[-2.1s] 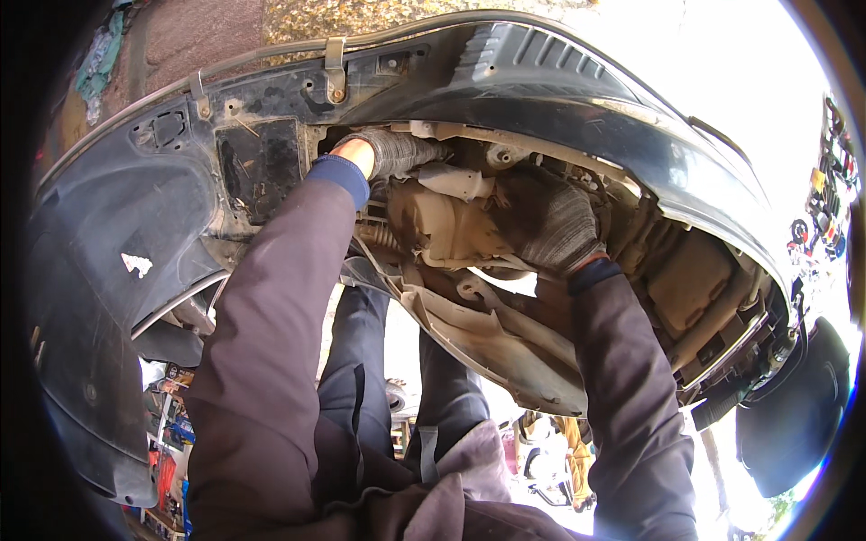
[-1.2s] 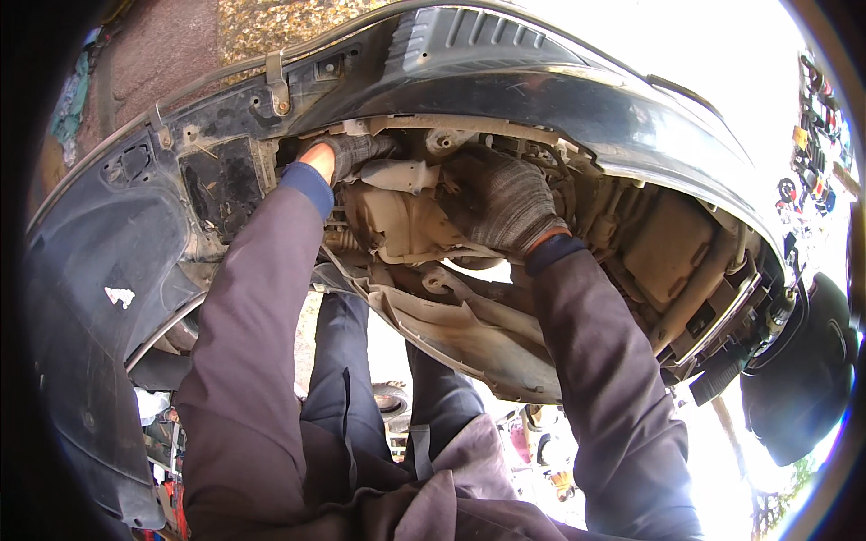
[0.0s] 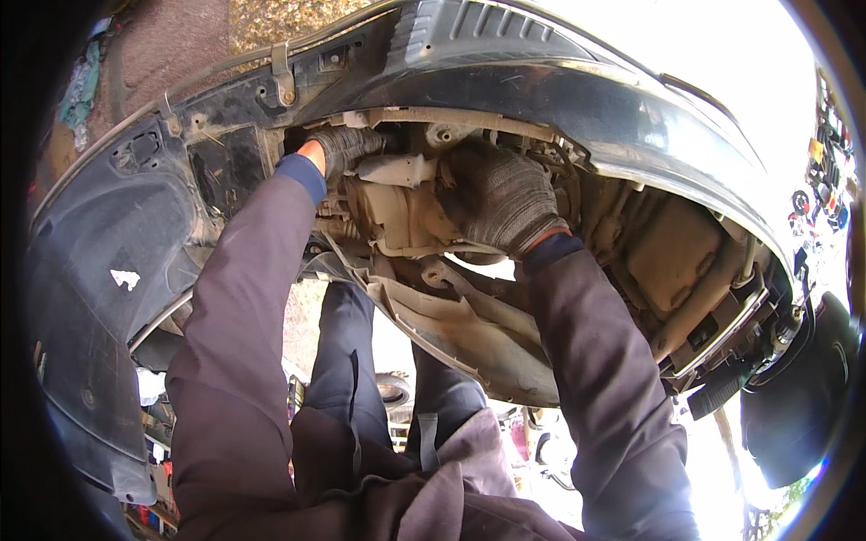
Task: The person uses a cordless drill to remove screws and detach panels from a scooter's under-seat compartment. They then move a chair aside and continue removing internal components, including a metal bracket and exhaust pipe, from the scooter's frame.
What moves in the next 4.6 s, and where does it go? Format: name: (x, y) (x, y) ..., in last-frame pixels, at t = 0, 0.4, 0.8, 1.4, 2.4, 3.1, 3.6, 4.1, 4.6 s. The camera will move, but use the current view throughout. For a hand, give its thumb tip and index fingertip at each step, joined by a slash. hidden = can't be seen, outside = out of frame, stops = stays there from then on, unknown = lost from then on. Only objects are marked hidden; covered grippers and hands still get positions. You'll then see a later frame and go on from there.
left hand: (377, 142)/(392, 133) (375, 141)/(380, 126) (364, 139)/(379, 122) (343, 139)/(351, 120) (319, 142)/(322, 136) (317, 155)/(333, 163) (354, 145)/(352, 147) (349, 154)/(342, 132) (347, 144)/(338, 124)
right hand: (448, 189)/(453, 162) (447, 190)/(455, 161) (448, 188)/(453, 155) (449, 187)/(452, 151) (450, 182)/(453, 153) (446, 186)/(456, 157) (452, 188)/(456, 159) (458, 186)/(460, 155) (465, 166)/(468, 142)

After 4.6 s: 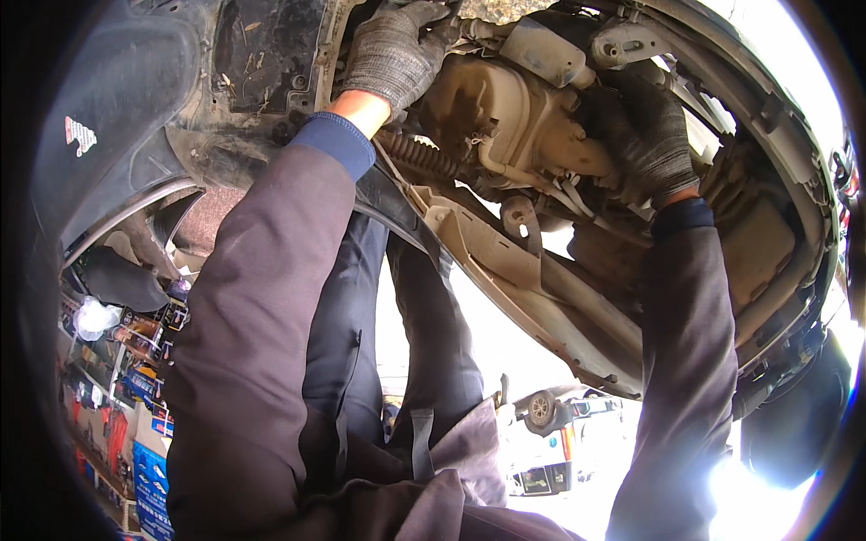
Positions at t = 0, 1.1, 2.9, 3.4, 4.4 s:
teal and black cordless drill: (765, 381) (765, 381) (782, 434) (725, 219) (716, 214)
left hand: (442, 35)/(437, 12) (412, 28)/(416, 1) (410, 184)/(410, 191) (405, 233)/(408, 218) (442, 232)/(440, 224)
right hand: (598, 98)/(595, 79) (631, 151)/(657, 115) (742, 451)/(745, 422) (701, 209)/(702, 185) (683, 211)/(692, 184)

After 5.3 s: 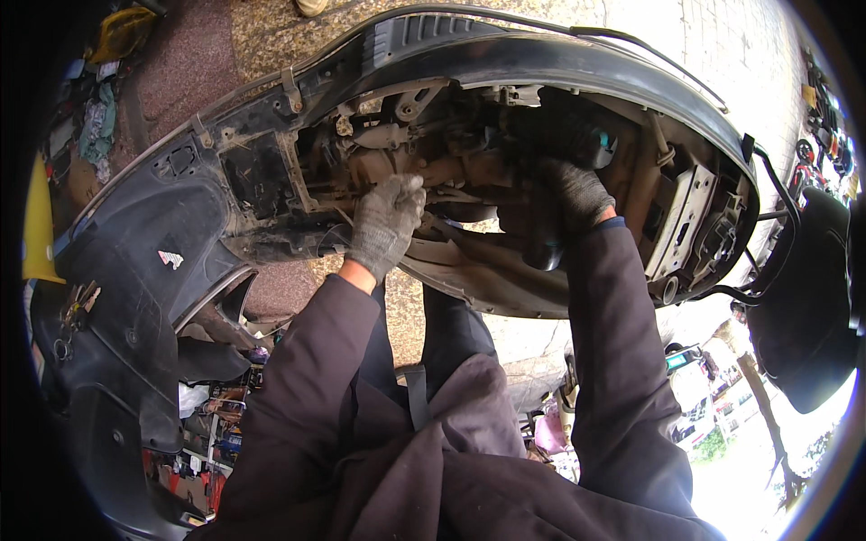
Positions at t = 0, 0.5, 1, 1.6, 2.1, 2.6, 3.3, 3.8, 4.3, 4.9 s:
teal and black cordless drill: (562, 142) (558, 153) (573, 173) (590, 242) (562, 256) (569, 256) (562, 256) stops
left hand: (422, 188)/(424, 176) (459, 95)/(454, 87) (451, 99)/(447, 95) (446, 114)/(436, 103) (245, 214)/(245, 214) (238, 204)/(230, 206) (299, 179)/(296, 174) (456, 141)/(446, 122) (436, 142)/(433, 119) (384, 155)/(374, 123)
right hand: (529, 163)/(520, 148) (524, 179)/(518, 162) (533, 193)/(536, 174) (562, 271)/(556, 255) (542, 296)/(536, 269) (554, 291)/(545, 273) (543, 297)/(542, 262) (543, 293)/(537, 260) (549, 292)/(528, 265) (546, 291)/(536, 258)

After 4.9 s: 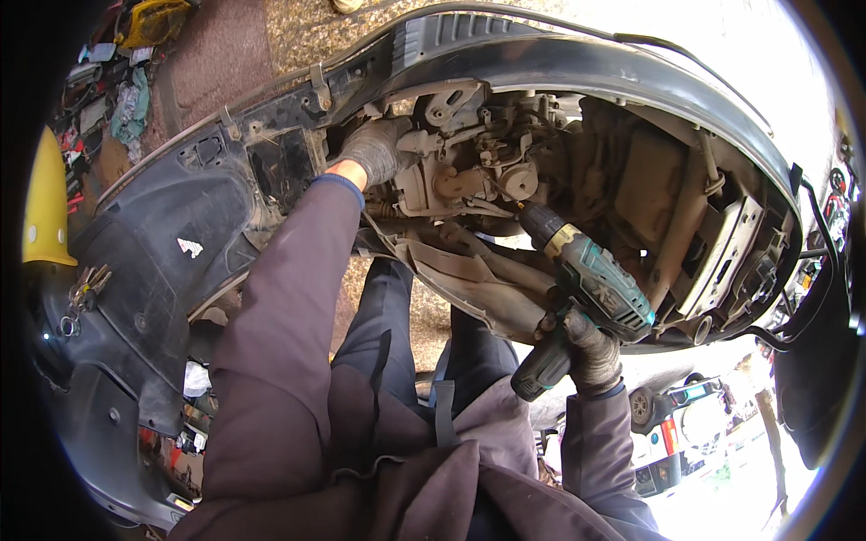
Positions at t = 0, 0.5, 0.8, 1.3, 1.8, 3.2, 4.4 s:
teal and black cordless drill: (593, 281) (598, 289) (596, 292) (626, 298) (738, 386) (764, 312) (742, 335)
left hand: (413, 160)/(405, 126) (409, 145)/(406, 117) (370, 139)/(376, 117) (379, 142)/(375, 125) (327, 172)/(325, 161) (363, 331)/(363, 324) (384, 343)/(381, 337)
right hand: (572, 324)/(566, 284) (570, 328)/(565, 285) (568, 332)/(565, 290) (593, 341)/(592, 289) (715, 427)/(718, 368) (768, 330)/(771, 330) (576, 294)/(578, 292)

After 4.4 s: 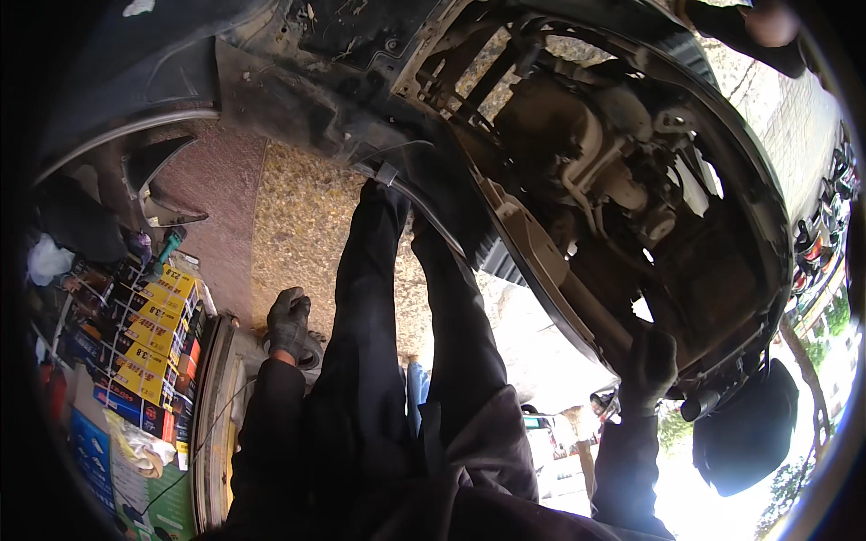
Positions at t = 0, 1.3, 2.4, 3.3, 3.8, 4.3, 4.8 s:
dusty rubber breather hose: (609, 241) (609, 241) (609, 241) (609, 241) (609, 241) (609, 241) (544, 150)
left hand: (304, 300)/(302, 290) (214, 349)/(207, 341) (182, 386)/(180, 388) (225, 415)/(226, 420) (236, 403)/(240, 415) (270, 379)/(272, 377) (495, 179)/(497, 168)
right hand: (642, 338)/(645, 338) (518, 404)/(533, 391) (485, 392)/(494, 374) (599, 258)/(611, 229) (656, 354)/(658, 348) (630, 332)/(639, 309) (523, 171)/(548, 147)

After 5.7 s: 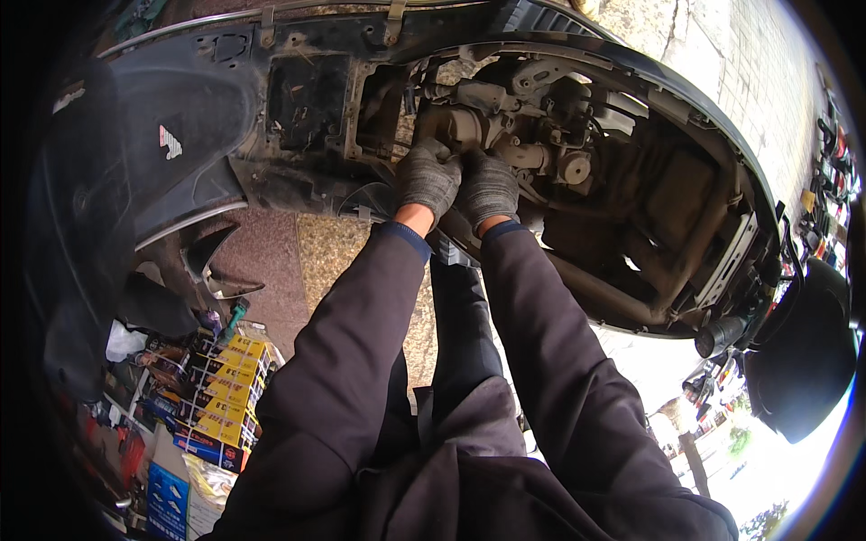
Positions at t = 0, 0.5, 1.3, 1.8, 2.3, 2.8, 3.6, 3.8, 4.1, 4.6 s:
dusty rubber breather hose: (467, 162) (465, 175) (503, 190) (590, 267) (579, 257) (543, 250) (516, 236) (515, 233) (521, 240) hidden
left hand: (456, 162)/(448, 158) (452, 187)/(446, 186) (486, 189)/(483, 187) (561, 288)/(557, 264) (473, 252)/(469, 246) (459, 275)/(452, 264) (447, 278)/(441, 269) (454, 265)/(447, 251) (459, 242)/(448, 218) (463, 174)/(436, 146)
right hand: (458, 172)/(466, 156) (459, 200)/(460, 182) (498, 204)/(494, 183) (578, 277)/(576, 259) (595, 279)/(590, 268) (538, 269)/(547, 265) (522, 269)/(514, 258) (519, 262)/(518, 251) (517, 255)/(515, 244) (555, 262)/(559, 243)

